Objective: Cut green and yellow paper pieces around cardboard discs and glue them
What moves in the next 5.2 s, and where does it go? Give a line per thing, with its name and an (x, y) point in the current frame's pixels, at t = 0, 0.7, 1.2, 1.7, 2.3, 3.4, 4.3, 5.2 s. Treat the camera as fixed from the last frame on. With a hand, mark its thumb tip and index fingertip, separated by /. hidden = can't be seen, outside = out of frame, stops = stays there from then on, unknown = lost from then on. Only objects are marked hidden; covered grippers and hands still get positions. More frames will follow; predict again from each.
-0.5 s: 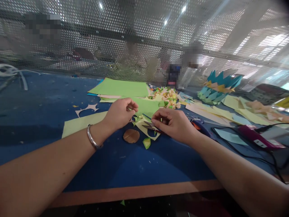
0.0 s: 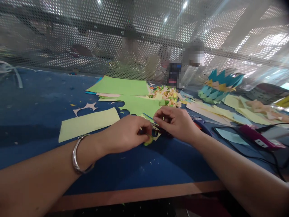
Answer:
small folded green paper flower: (148, 140) (150, 115) (149, 115) (154, 116) (154, 118) (152, 121) (147, 123) (154, 119)
left hand: (148, 137)/(150, 139) (152, 117)/(145, 116) (152, 116)/(145, 116) (156, 119)/(151, 117) (153, 115)/(150, 115) (152, 120)/(150, 120) (153, 119)/(149, 118) (150, 117)/(150, 118)
right hand: (156, 119)/(156, 122) (152, 118)/(154, 120) (153, 119)/(154, 119) (157, 119)/(156, 116) (159, 119)/(156, 117) (156, 123)/(154, 123) (155, 131)/(149, 126) (158, 123)/(155, 118)

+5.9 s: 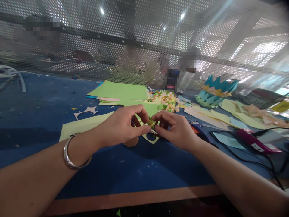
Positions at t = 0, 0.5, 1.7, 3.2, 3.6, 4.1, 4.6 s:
left hand: (151, 128)/(147, 123) (148, 126)/(146, 125) (148, 127)/(145, 127) (144, 129)/(146, 131) stops
right hand: (154, 127)/(153, 123) (155, 128)/(152, 125) (155, 127)/(151, 123) (152, 128)/(151, 128) (152, 128)/(149, 129) (154, 127)/(149, 127) (153, 129)/(149, 130)

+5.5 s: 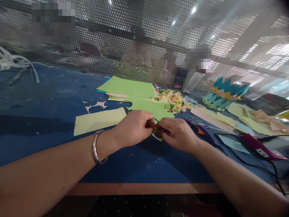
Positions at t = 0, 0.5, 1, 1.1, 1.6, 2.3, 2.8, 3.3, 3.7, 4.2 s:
small folded green paper flower: (156, 127) (156, 124) (157, 113) (157, 112) (155, 108) (160, 112) (161, 114) (162, 117) stops
blue hot glue gun: (203, 131) (203, 131) (203, 131) (201, 126) (204, 126) (214, 108) (203, 116) (200, 124) stops
left hand: (153, 129)/(152, 132) (152, 125)/(151, 127) (155, 118)/(153, 117) (155, 117)/(153, 116) (157, 110)/(153, 111) (161, 114)/(157, 113) (163, 115)/(156, 116) (163, 117)/(157, 119) stops
right hand: (161, 130)/(161, 134) (163, 123)/(159, 125) (198, 125)/(199, 126) (203, 130)/(205, 130) (205, 131)/(206, 131) (217, 116)/(204, 116) (195, 127)/(198, 138) (189, 134)/(196, 147) (190, 133)/(196, 147) (190, 130)/(196, 146)

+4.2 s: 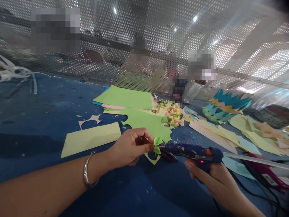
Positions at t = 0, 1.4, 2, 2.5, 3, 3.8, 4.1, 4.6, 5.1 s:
small folded green paper flower: (158, 145) (142, 122) (134, 127) (134, 127) (137, 130) (141, 134) stops
blue hot glue gun: (198, 154) (209, 144) (206, 147) (203, 149) stops
left hand: (156, 146)/(151, 146) (142, 124)/(138, 123) (134, 129)/(132, 127) (133, 130)/(132, 127) (136, 132)/(134, 130) (140, 136)/(137, 137) (140, 137)/(137, 137) (139, 137)/(137, 137) (138, 137)/(138, 138)
right hand: (187, 160)/(194, 178) (207, 145)/(211, 158) (162, 140)/(161, 142) (145, 135)/(146, 135) (146, 134)/(146, 135) (148, 136)/(148, 138) (147, 136)/(147, 138) (146, 138)/(146, 136) (144, 138)/(146, 134)

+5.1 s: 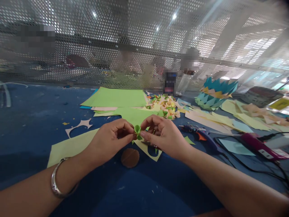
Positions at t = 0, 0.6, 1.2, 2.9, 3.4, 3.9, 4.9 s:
right hand: (140, 135)/(142, 130) (142, 135)/(143, 132) (143, 135)/(144, 132) (146, 134)/(146, 136) (173, 104)/(173, 106) (161, 123)/(162, 125) (165, 144)/(166, 146)

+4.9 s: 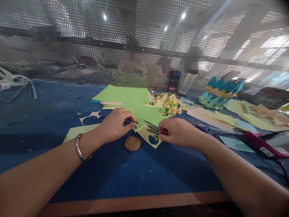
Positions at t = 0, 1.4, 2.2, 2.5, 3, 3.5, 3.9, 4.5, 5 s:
dark red thread snips: (159, 133) (167, 108) (163, 114) (162, 116) stops
yellow paper scrap with round hole: (150, 136) (155, 120) (155, 124) (153, 126) (152, 127) (152, 129) (153, 127) (145, 116) (145, 118)
long yellow paper strip: (81, 133) (81, 133) (89, 140) (91, 147) (91, 147) (91, 147) (91, 147) hidden hidden
small brown cardboard disc: hidden hidden hidden (114, 119) (114, 118) (146, 127) (147, 124) (148, 120) (150, 121)
left hand: (137, 124)/(134, 123) (150, 121)/(147, 113) (114, 120)/(115, 118) (111, 115)/(113, 112) (115, 122)/(117, 116) (146, 127)/(144, 126) (150, 124)/(147, 113) (151, 121)/(149, 117) (149, 117)/(153, 119)
right hand: (163, 134)/(164, 136) (157, 114)/(162, 113) (155, 122)/(159, 122) (154, 124)/(160, 124) (154, 125)/(161, 126) (153, 125)/(160, 127) (154, 123)/(158, 125) (154, 123)/(155, 118) (153, 125)/(154, 118)

